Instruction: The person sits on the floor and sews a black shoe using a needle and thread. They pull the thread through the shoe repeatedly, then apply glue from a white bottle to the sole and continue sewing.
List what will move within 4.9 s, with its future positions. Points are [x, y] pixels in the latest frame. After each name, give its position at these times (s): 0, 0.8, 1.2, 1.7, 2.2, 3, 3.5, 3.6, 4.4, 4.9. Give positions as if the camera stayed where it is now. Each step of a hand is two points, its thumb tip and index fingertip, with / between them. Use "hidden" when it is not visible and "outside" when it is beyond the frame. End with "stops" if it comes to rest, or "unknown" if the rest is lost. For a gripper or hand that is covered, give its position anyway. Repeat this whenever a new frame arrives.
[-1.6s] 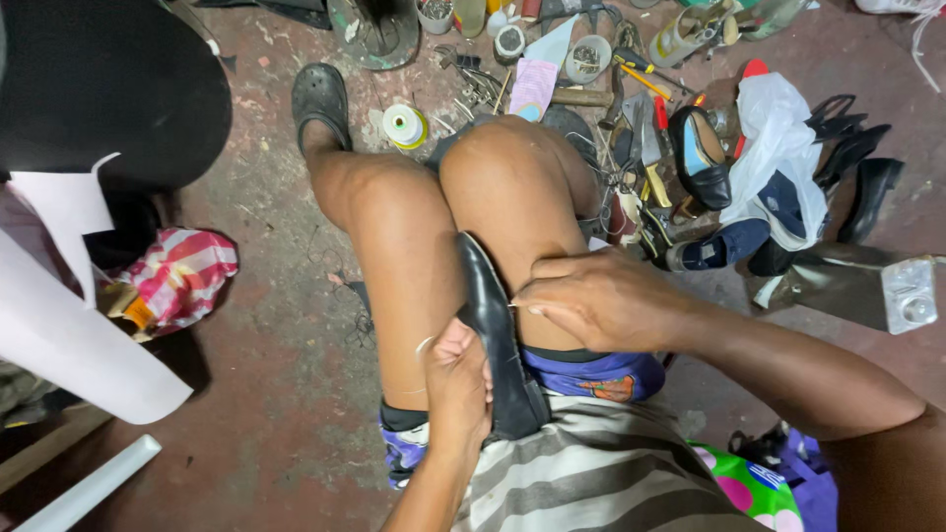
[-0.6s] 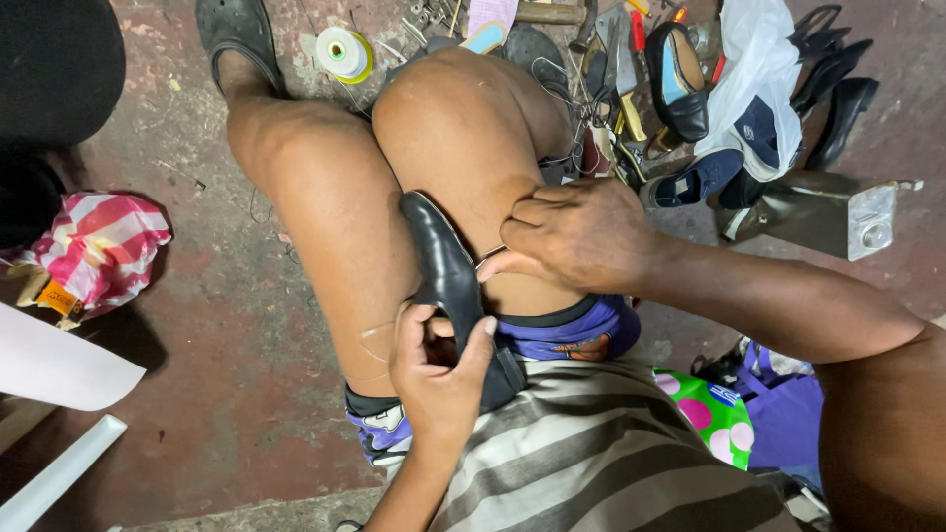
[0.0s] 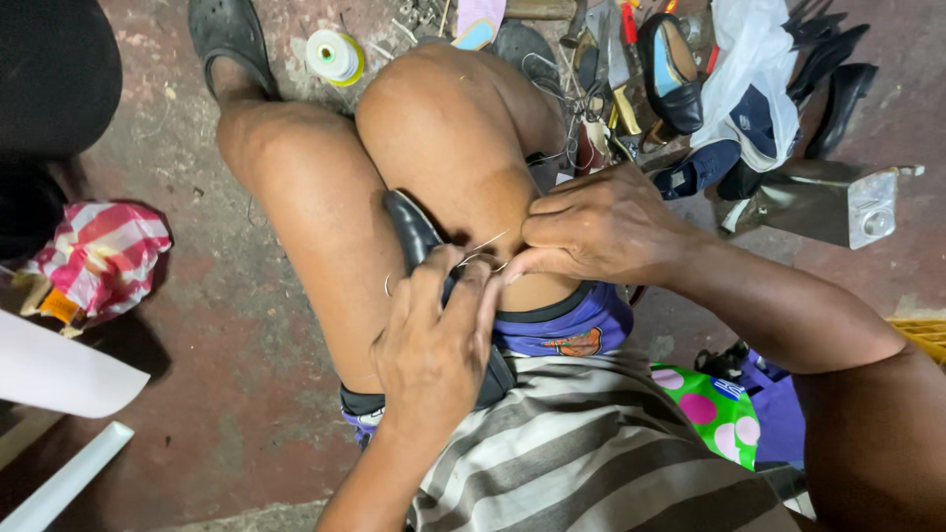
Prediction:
black leather shoe with tan sole: [436, 281] [427, 281] [430, 281] [419, 282] [397, 279] [435, 269] [439, 267] [445, 279] [436, 275] [444, 272]
wooden-handled sewing awl: [500, 267] [488, 272] [501, 256] [552, 234] [553, 270] hidden hidden hidden [513, 253] [521, 252]
white sewing thread: [476, 250] [402, 274] [427, 273] [395, 287] [456, 291] [506, 202] [498, 208] [494, 210] [483, 245] [495, 240]
left hand: [491, 286]/[477, 265] [360, 300]/[349, 258] [350, 290]/[343, 253] [355, 294]/[351, 256] [377, 306]/[363, 257] [473, 301]/[414, 187] [473, 288]/[411, 181] [449, 290]/[403, 213] [427, 303]/[386, 286] [440, 309]/[429, 303]
right hand: [513, 282]/[549, 243] [474, 289]/[472, 276] [480, 260]/[455, 194] [510, 233]/[481, 206] [494, 291]/[493, 285] [826, 54]/[832, 23] [514, 273]/[474, 229] [487, 270]/[452, 231] [461, 293]/[462, 201] [469, 280]/[472, 197]

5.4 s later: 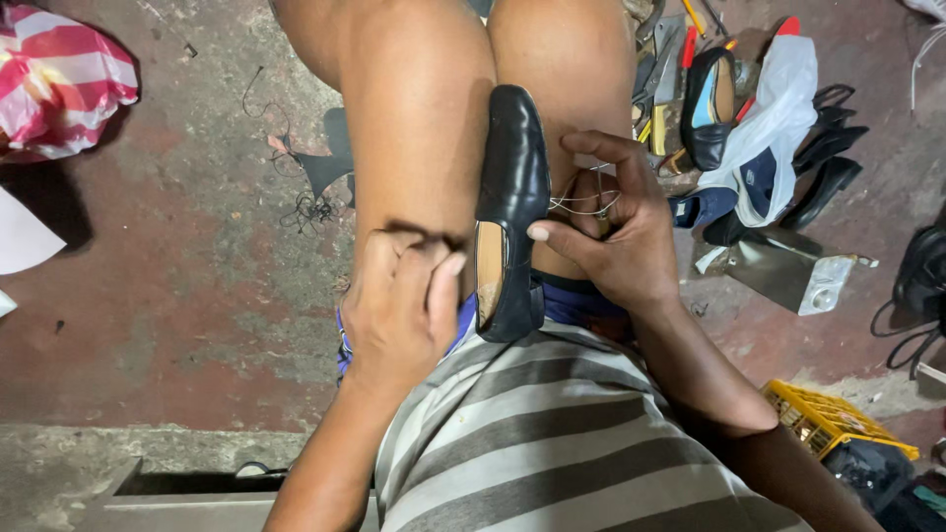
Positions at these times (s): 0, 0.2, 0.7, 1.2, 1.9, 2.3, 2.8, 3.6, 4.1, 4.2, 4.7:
black leather shoe with tan sole: [511, 211] [511, 211] [512, 208] [504, 207] [505, 200] [512, 193] [498, 201] [500, 202] [509, 185] [492, 181] [487, 219]
wooden-handled sewing awl: [603, 220] [600, 217] [590, 217] [574, 215] [588, 213] [615, 202] [656, 185] [626, 112] [627, 162] [642, 167] [606, 183]
white sewing thread: [581, 199] [580, 200] [569, 205] [543, 209] [540, 198] [523, 205] [549, 195] [548, 201] [447, 183] [552, 162] [626, 137]
left hand: [461, 252]/[448, 242] [490, 234]/[467, 213] [409, 242]/[409, 246] [429, 240]/[405, 276] [474, 223]/[454, 229] [442, 220]/[437, 252] [463, 211]/[449, 212] [482, 204]/[430, 232] [523, 260]/[501, 221] [502, 256]/[493, 217] [458, 278]/[468, 205]
right hand: [532, 229]/[571, 142] [534, 227]/[571, 143] [522, 229]/[555, 141] [499, 240]/[528, 136] [550, 264]/[602, 130] [501, 243]/[539, 153] [604, 185]/[614, 194] [596, 127]/[597, 162] [628, 120]/[612, 133] [662, 124]/[632, 134] [767, 173]/[767, 138]

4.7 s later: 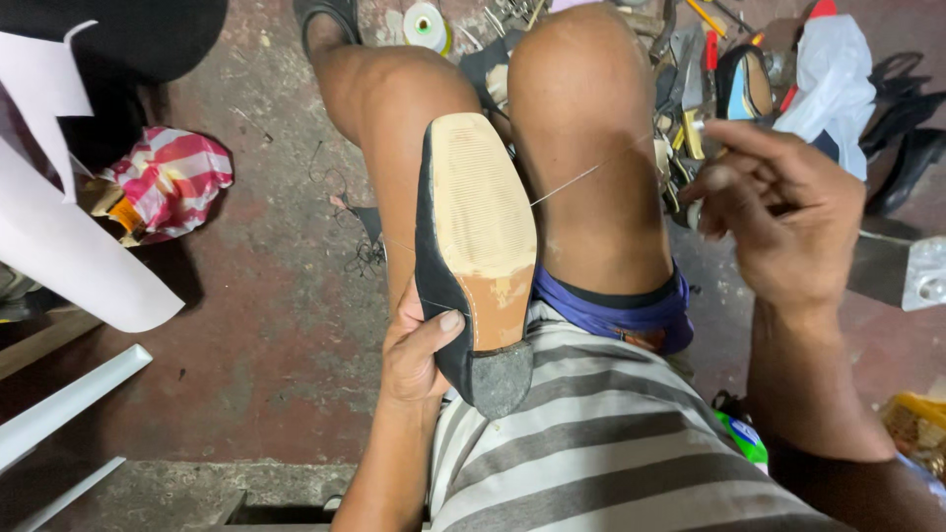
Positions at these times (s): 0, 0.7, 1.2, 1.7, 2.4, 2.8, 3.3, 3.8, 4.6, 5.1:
black leather shoe with tan sole: [476, 262] [479, 262] [485, 258] [506, 256] [504, 259] [504, 265] [517, 259] [503, 253] [505, 266] [496, 262]
wooden-handled sewing awl: [558, 215] [501, 249] [518, 241] [552, 240] [536, 243] [539, 246] [570, 242] [602, 238] [554, 237] [546, 232]
white sewing thread: [565, 185] [565, 185] [565, 185] [565, 185] [421, 275] [418, 282] [438, 292] [472, 303] [406, 273] [398, 275]
left hand: [456, 318]/[459, 252] [473, 327]/[474, 275] [488, 318]/[486, 271] [517, 314]/[517, 277] [518, 312]/[518, 291] [511, 329]/[499, 308] [360, 317]/[341, 294] [432, 309]/[449, 312] [493, 263]/[506, 265] [486, 259]/[500, 244]
right hand: [719, 174]/[710, 143] [534, 258]/[491, 232] [556, 257]/[519, 228] [588, 246]/[552, 229] [567, 241]/[541, 236] [555, 240]/[548, 235] [579, 240]/[568, 231] [573, 243]/[553, 232] [578, 250]/[559, 235] [567, 253]/[552, 228]

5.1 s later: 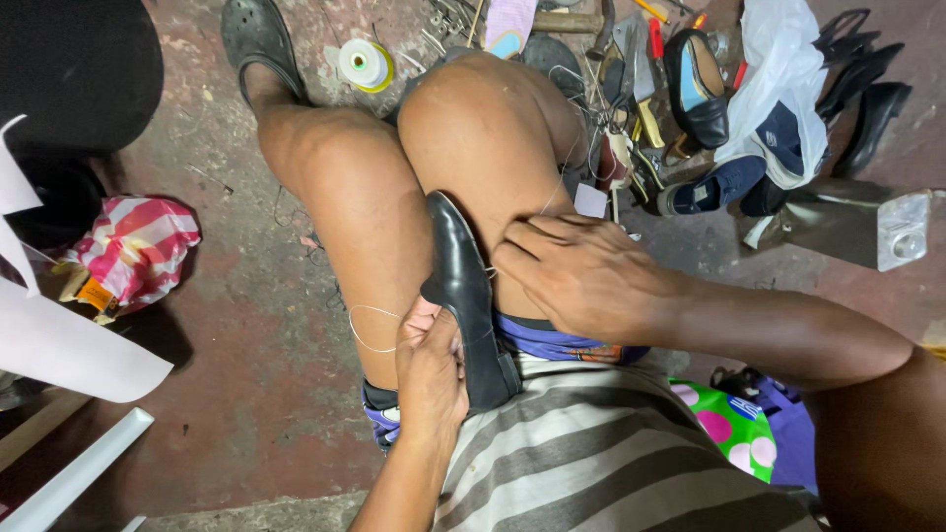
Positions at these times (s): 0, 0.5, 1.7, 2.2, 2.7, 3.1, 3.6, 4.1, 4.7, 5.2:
black leather shoe with tan sole: [467, 300] [465, 313] [474, 286] [473, 279] [477, 288] [466, 286] [470, 276] [460, 295] [386, 222] [439, 272]
wooden-handled sewing awl: [507, 269] [500, 264] hidden hidden hidden hidden [548, 222] [510, 273] hidden hidden
white sewing thread: [372, 328] [368, 340] [531, 250] [530, 236] [517, 250] [499, 259] [519, 257] [490, 279] [485, 298] [521, 239]
left hand: [458, 299]/[468, 282] [446, 322]/[449, 326] [510, 275]/[505, 271] [523, 273]/[515, 233] [438, 272]/[440, 245] [427, 271]/[429, 248] [515, 255]/[507, 237] [454, 290]/[452, 269] [431, 255]/[436, 200] [501, 242]/[484, 141]
right hand: [531, 286]/[512, 264] [501, 286]/[539, 250] [543, 293]/[548, 254] [546, 260]/[578, 243] [548, 271]/[559, 255] [512, 264]/[516, 254] [530, 256]/[527, 255] [518, 292]/[517, 270] [468, 317]/[460, 302] [764, 109]/[783, 105]

